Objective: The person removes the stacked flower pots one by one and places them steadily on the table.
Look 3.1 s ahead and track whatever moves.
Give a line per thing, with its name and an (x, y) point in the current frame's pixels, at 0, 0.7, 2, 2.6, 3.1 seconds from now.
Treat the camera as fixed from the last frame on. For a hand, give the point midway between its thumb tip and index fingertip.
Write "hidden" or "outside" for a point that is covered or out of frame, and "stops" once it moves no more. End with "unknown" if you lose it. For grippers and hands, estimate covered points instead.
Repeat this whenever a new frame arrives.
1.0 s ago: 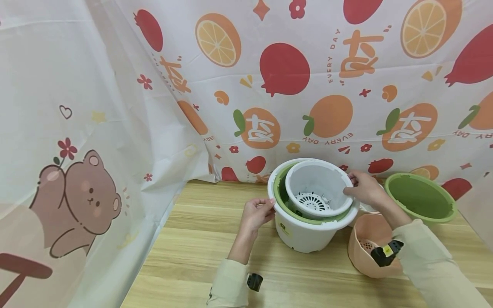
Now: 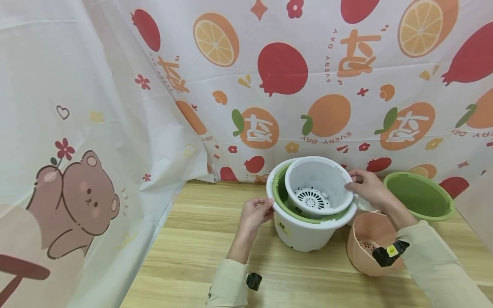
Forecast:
medium white flower pot: (319, 188) (319, 187) (321, 185) (323, 180) (330, 174)
right hand: (333, 183) (335, 181) (339, 177) (344, 172) (353, 167)

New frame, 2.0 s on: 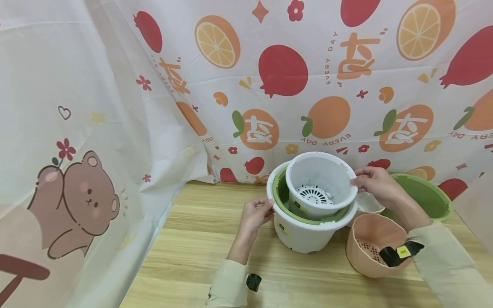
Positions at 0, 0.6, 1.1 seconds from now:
medium white flower pot: (321, 186) (323, 181) (329, 175)
right hand: (339, 178) (344, 173) (352, 169)

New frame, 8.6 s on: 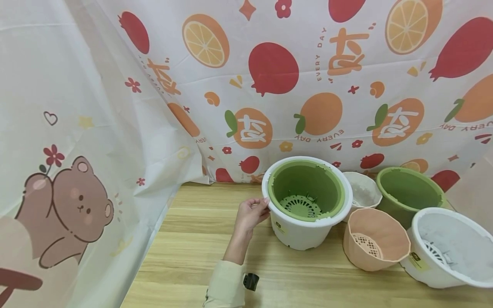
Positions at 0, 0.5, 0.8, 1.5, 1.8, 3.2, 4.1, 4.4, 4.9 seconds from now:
left hand: (255, 201) (255, 201) (255, 201) (255, 201) (255, 201) (255, 201) (251, 194) (251, 187) (263, 186)

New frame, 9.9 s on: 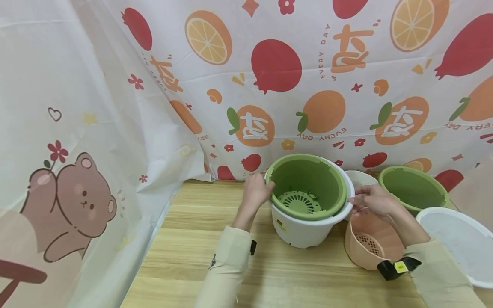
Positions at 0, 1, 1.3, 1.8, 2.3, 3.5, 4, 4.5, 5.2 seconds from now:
green flower pot: (306, 188) (307, 186) (307, 186) (307, 183) (309, 178) (280, 146) (250, 145) (231, 149) (226, 169)
left hand: (257, 186) (253, 185) (253, 185) (255, 183) (256, 176) (222, 152) (195, 154) (179, 160) (179, 177)

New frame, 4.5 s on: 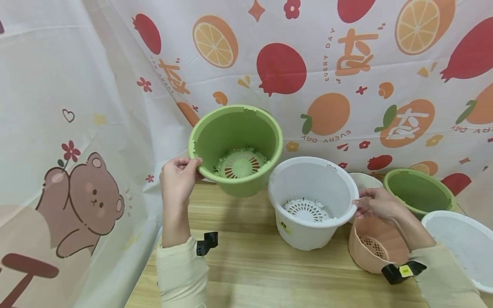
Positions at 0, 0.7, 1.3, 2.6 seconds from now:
green flower pot: (236, 151) (231, 170) (231, 185) (242, 189)
left hand: (186, 161) (185, 177) (191, 193) (205, 195)

